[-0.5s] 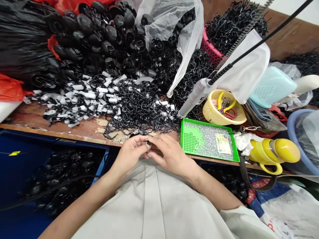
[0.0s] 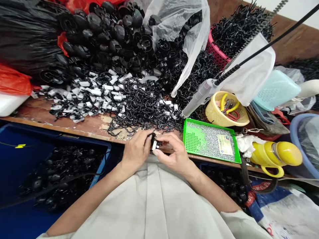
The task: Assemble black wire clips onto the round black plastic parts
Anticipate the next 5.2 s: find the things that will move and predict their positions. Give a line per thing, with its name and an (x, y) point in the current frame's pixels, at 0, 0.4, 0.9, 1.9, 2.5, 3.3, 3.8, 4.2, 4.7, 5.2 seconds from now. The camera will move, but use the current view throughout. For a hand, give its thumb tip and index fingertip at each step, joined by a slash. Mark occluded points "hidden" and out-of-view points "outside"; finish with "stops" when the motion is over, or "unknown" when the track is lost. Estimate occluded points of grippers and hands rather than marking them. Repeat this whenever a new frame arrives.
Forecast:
round black plastic part: (152, 140) (153, 150) (148, 147) (144, 146) (153, 142) (155, 147) (156, 146) (155, 149) (146, 143) (145, 145)
small white and black insert: (156, 145) (156, 145) (147, 141) hidden hidden hidden hidden hidden hidden hidden
black wire clip: hidden hidden hidden hidden (159, 136) (153, 135) (155, 136) (155, 138) (144, 133) (141, 135)
left hand: (150, 138)/(154, 133) (159, 146)/(162, 141) (150, 143)/(148, 138) (150, 143)/(145, 138) (157, 142)/(154, 135) (158, 142)/(155, 138) (158, 142)/(157, 137) (155, 143)/(157, 142) (147, 136)/(148, 133) (145, 137)/(144, 136)
right hand: (157, 151)/(158, 141) (157, 150)/(156, 141) (156, 128)/(157, 131) (161, 136)/(160, 137) (155, 143)/(160, 145) (158, 137)/(163, 144) (160, 136)/(165, 143) (159, 140)/(167, 146) (176, 129)/(174, 131) (170, 110)/(165, 109)

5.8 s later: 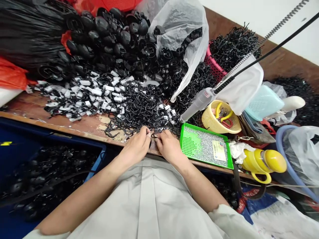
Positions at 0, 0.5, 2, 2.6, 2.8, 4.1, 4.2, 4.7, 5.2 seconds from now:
round black plastic part: (151, 140) (142, 140) (147, 139) (137, 147) (128, 137) (130, 135) (130, 137) (129, 134) (140, 138)
black wire clip: (139, 135) (138, 133) (140, 132) (131, 139) (119, 131) (124, 127) (124, 128) (122, 127) (135, 130)
small black plastic clip piece: hidden hidden hidden hidden hidden (160, 109) (163, 112) (164, 133) (162, 137)
left hand: (151, 135)/(151, 137) (143, 131)/(144, 132) (146, 131)/(145, 131) (134, 135)/(137, 137) (123, 130)/(126, 129) (125, 127)/(130, 128) (127, 127)/(130, 128) (125, 125)/(128, 126) (140, 128)/(141, 130)
right hand: (158, 140)/(158, 139) (160, 139)/(161, 140) (155, 134)/(155, 136) (146, 147)/(143, 145) (150, 138)/(146, 136) (161, 110)/(163, 107) (164, 113)/(165, 111) (165, 139)/(163, 131) (164, 135)/(162, 135)

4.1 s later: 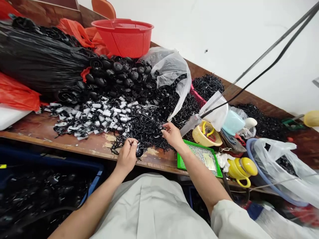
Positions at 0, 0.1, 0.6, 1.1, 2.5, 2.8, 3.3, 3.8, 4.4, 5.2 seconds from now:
round black plastic part: (139, 151) (139, 152) (138, 150) (149, 152) (152, 155) (159, 157) (159, 155) (159, 152) (163, 150) (163, 156)
black wire clip: (134, 143) (133, 145) (132, 144) (145, 145) hidden hidden hidden hidden hidden hidden
small black plastic clip piece: (162, 127) (165, 130) (166, 148) (165, 151) (166, 150) (161, 155) (159, 152) hidden hidden hidden
left hand: (136, 143)/(138, 145) (137, 143)/(138, 145) (135, 142)/(136, 143) (149, 143)/(148, 145) (152, 145)/(153, 149) (153, 146)/(159, 151) (162, 159)/(159, 149) (160, 151)/(159, 148) (164, 156)/(161, 138) (166, 163)/(165, 156)
right hand: (163, 129)/(164, 126) (166, 131)/(166, 129) (168, 153)/(166, 146) (167, 149)/(165, 149) (165, 156)/(166, 141) (161, 165)/(160, 145) (169, 151)/(166, 145) (168, 157)/(165, 149) (172, 156)/(170, 153) (168, 158)/(168, 160)

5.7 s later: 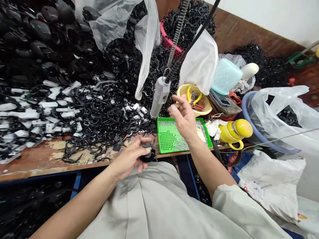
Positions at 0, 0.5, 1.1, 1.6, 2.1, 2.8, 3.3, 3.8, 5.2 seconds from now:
grey electric screwdriver: (160, 96) (177, 97) (180, 105) (189, 112) (185, 109) (180, 104) (180, 107) (182, 101) (171, 109)
round black plastic part: (148, 153) (147, 142) (151, 140) (153, 144) (152, 144) (154, 144) (154, 146) hidden (151, 143)
left hand: (151, 148)/(152, 141) (152, 140)/(147, 136) (157, 137)/(150, 136) (158, 137)/(152, 137) (157, 137)/(151, 138) (154, 134)/(153, 138) (154, 136)/(152, 140) unknown
right hand: (170, 108)/(172, 98) (164, 110)/(167, 101) (164, 112)/(168, 109) (167, 121)/(169, 110) unknown

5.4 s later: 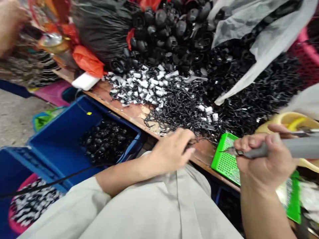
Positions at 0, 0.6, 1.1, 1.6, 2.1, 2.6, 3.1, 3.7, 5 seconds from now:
grey electric screwdriver: (284, 148) (266, 118) (263, 111) stops
small white and black insert: hidden hidden hidden hidden hidden hidden hidden (188, 127) (192, 132)
left hand: (189, 148)/(190, 139) (167, 134)/(167, 131) (152, 123)/(153, 123) (159, 129)/(160, 128) (160, 123)/(159, 123) (167, 131)/(169, 130) (181, 134)/(180, 137) (186, 123)/(183, 123) (188, 135)/(195, 131)
right hand: (263, 136)/(268, 127) (229, 117)/(239, 113) (224, 137)/(232, 130) (182, 135)/(179, 132) (173, 136)/(168, 127) (185, 141)/(178, 132) (202, 139)/(197, 132) (213, 141)/(209, 141) (198, 137)/(197, 135)

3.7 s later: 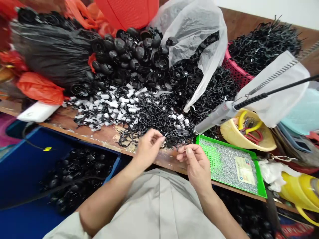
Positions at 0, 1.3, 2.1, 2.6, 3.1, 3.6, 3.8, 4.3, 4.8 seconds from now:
small white and black insert: (164, 141) (169, 146) (172, 151) (169, 147) (170, 151) (170, 141) (174, 145) (183, 153) (174, 152)
round black plastic part: hidden hidden hidden hidden hidden hidden hidden (169, 78) (174, 148)
left hand: (162, 138)/(159, 138) (166, 149)/(171, 144) (172, 155)/(174, 149) (167, 152)/(169, 145) (173, 156)/(176, 150) (167, 138)/(169, 134) (154, 97)/(155, 95) (177, 87)/(170, 81) (174, 144)/(173, 141)
right hand: (188, 150)/(184, 150) (174, 150)/(173, 148) (177, 148)/(175, 146) (175, 150)/(174, 153) (176, 154)/(173, 153) (170, 147)/(169, 141) (175, 151)/(176, 144) (184, 159)/(186, 150) (176, 157)/(178, 148)

